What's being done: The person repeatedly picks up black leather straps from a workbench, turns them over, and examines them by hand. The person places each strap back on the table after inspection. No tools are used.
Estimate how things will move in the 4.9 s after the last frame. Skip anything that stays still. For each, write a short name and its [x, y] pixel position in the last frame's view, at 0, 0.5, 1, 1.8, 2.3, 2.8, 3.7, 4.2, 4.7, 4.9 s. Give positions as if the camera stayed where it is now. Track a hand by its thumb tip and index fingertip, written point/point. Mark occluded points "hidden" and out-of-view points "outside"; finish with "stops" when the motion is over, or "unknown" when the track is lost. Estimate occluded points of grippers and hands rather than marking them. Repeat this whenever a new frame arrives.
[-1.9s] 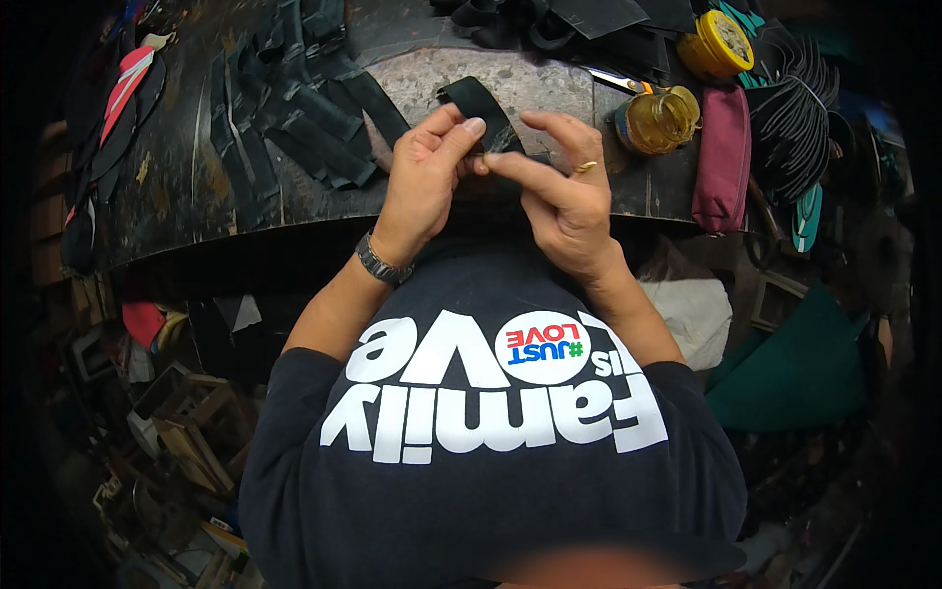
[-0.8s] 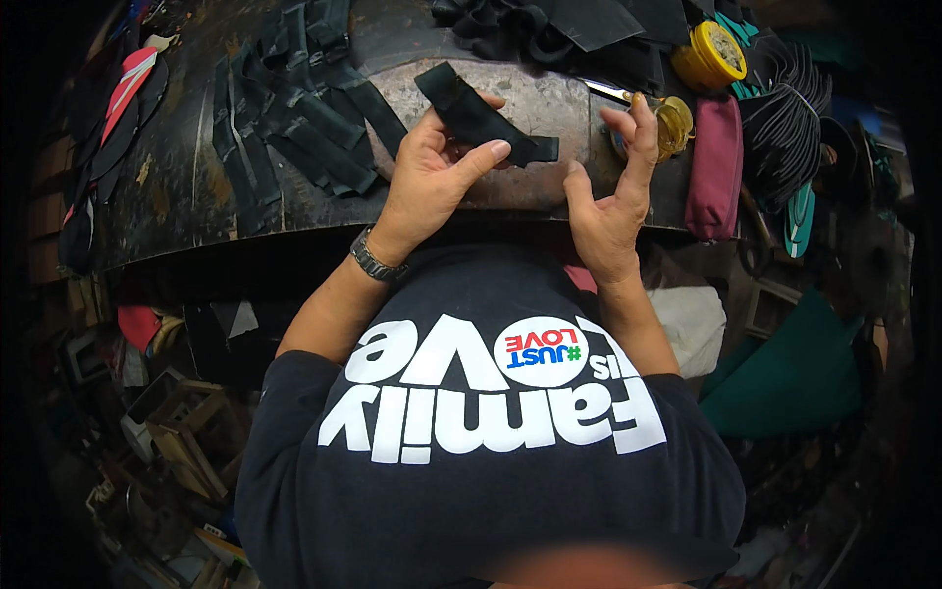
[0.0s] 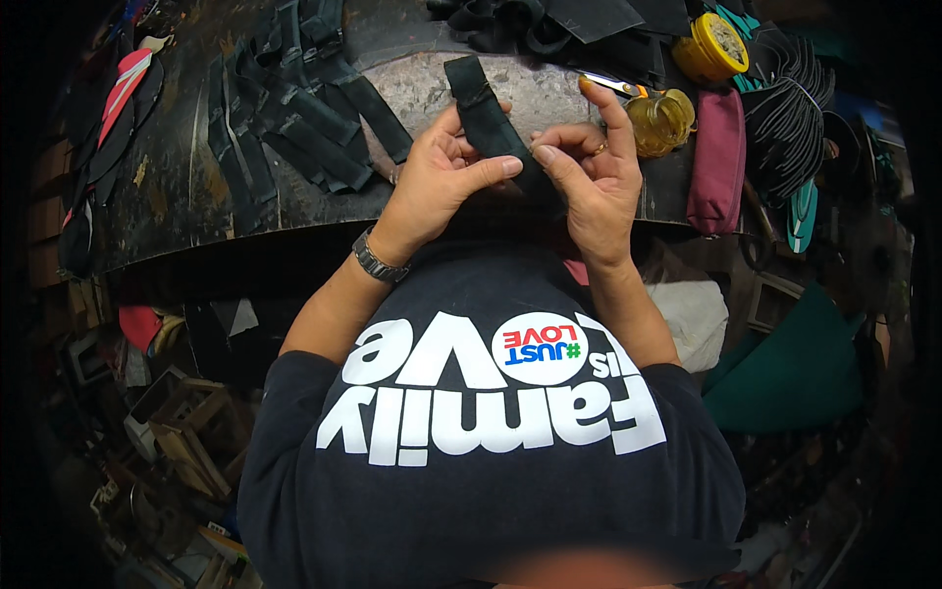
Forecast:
short black leather strap: [496, 135] [485, 127] [478, 127] hidden hidden hidden hidden hidden hidden hidden
short black leather strap: hidden hidden hidden hidden hidden [484, 96] [502, 136] [496, 145] [487, 135] [485, 140]
left hand: [515, 168]/[505, 108] [505, 153]/[489, 91] [486, 145]/[483, 95] [342, 41]/[325, 15] [536, 26]/[514, 16] [498, 127]/[483, 74] [495, 153]/[485, 142] [497, 150]/[489, 101] [487, 145]/[474, 93] [487, 145]/[473, 93]
right hand: [541, 155]/[581, 85] [523, 169]/[534, 137] [534, 164]/[522, 143] [681, 153]/[680, 121] [697, 138]/[682, 121] [552, 123]/[594, 41] [519, 149]/[556, 62] [524, 142]/[555, 72] [508, 160]/[513, 133] [508, 157]/[508, 130]

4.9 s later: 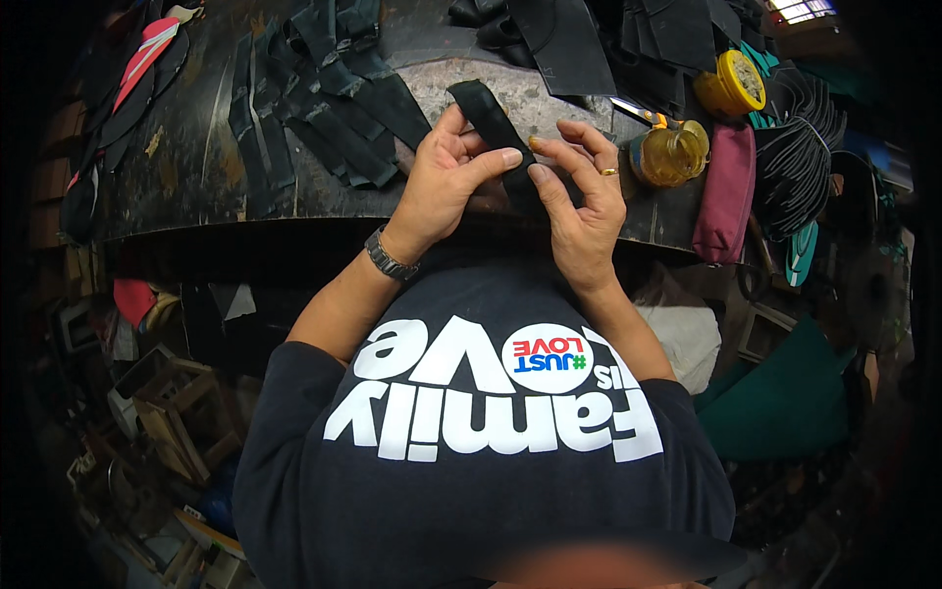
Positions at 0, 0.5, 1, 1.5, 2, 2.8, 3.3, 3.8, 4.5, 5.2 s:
short black leather strap: [512, 152] [504, 144] [512, 149] [510, 146] [495, 130] [493, 137] [487, 139] [475, 136] [466, 132] hidden
left hand: [513, 157]/[505, 105] [493, 143]/[486, 120] [498, 144]/[489, 123] [498, 145]/[488, 121] [450, 104]/[479, 95] [519, 161]/[513, 119] [519, 164]/[507, 112] [483, 148]/[486, 103] [475, 145]/[474, 98] [294, 65]/[271, 45]
right hand: [533, 172]/[536, 145] [537, 176]/[517, 153] [535, 172]/[548, 140] [515, 203]/[518, 169] [557, 194]/[572, 116] [550, 190]/[588, 125] [546, 180]/[546, 152] [553, 175]/[525, 156] [554, 180]/[510, 147] [655, 193]/[645, 148]

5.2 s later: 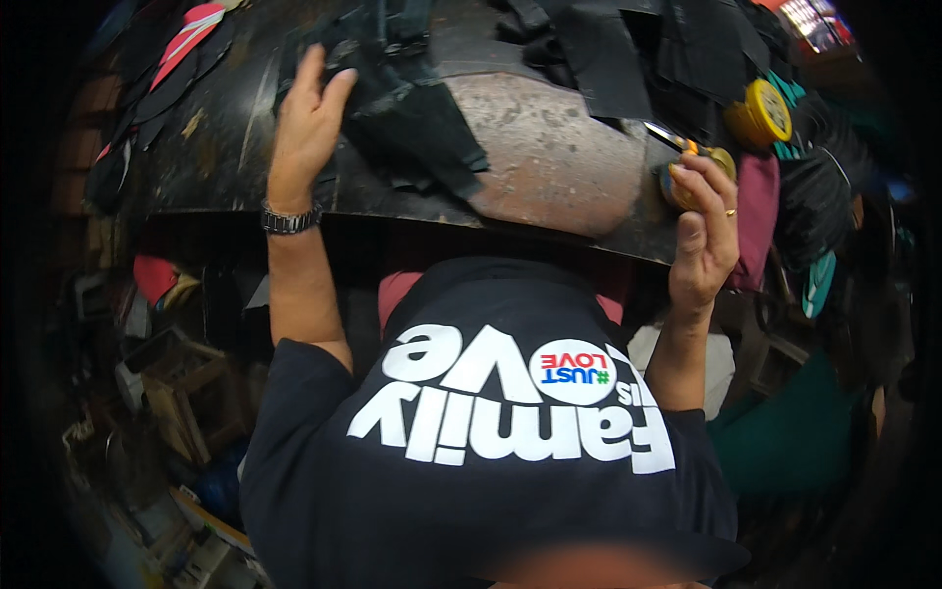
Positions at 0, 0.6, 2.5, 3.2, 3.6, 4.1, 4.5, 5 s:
bunch of black leather straps: [537, 44] [537, 44] [537, 44] [537, 44] [592, 54] [595, 93] stops
black leather sheet: [603, 62] [603, 62] [756, 41] [759, 52] stops
left hand: [345, 63]/[322, 40] [476, 73]/[470, 55] [740, 3]/outside [563, 32]/outside [560, 44]/[585, 23] [551, 17]/outside outside outside
right hand: [684, 215]/[677, 172] [706, 161]/[706, 158] [680, 238]/[726, 188] [638, 217]/[687, 154] [578, 199]/[617, 119] [600, 215]/[648, 141] [625, 214]/[690, 151] [622, 201]/[693, 139]

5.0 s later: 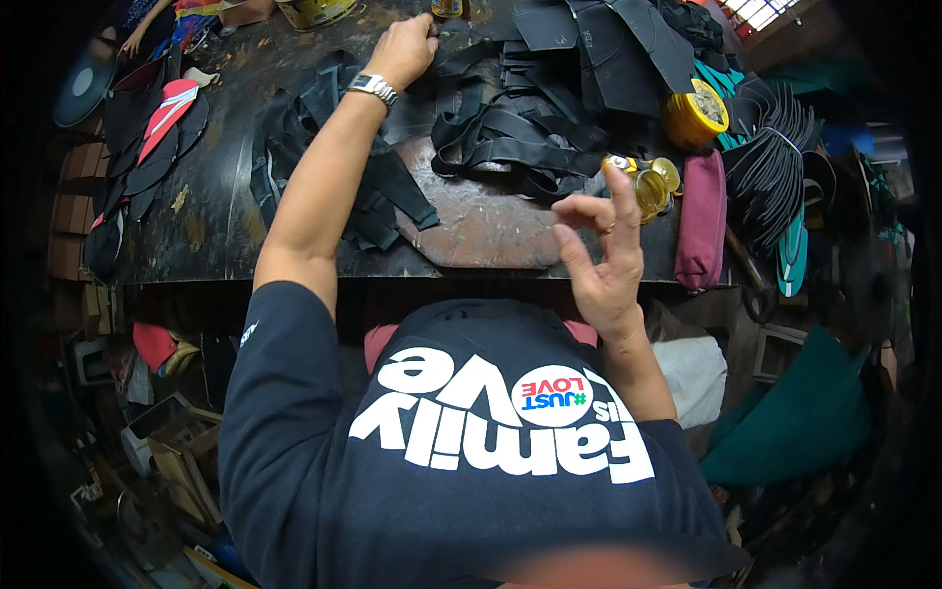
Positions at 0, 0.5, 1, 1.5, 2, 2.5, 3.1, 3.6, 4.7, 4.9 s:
long black leather strap: [449, 62] [505, 131] [564, 181] [529, 183] [522, 192] [512, 196] [512, 198] [504, 193] [498, 218] [496, 214]
left hand: [439, 41]/[429, 33] [523, 120]/[532, 104] [497, 165]/[514, 164] [522, 192]/[524, 178] [528, 211]/[525, 193] [520, 211]/[513, 170] [518, 213]/[512, 174] [498, 200]/[501, 166] [524, 239]/[526, 195] [524, 236]/[519, 183]
right hand: [558, 231]/[608, 159] [527, 160]/[590, 96] [560, 214]/[589, 147] [547, 219]/[591, 140] [546, 204]/[579, 147] [556, 213]/[581, 170] [538, 227]/[537, 205] [535, 240]/[518, 219] [555, 240]/[598, 175] [553, 243]/[581, 191]

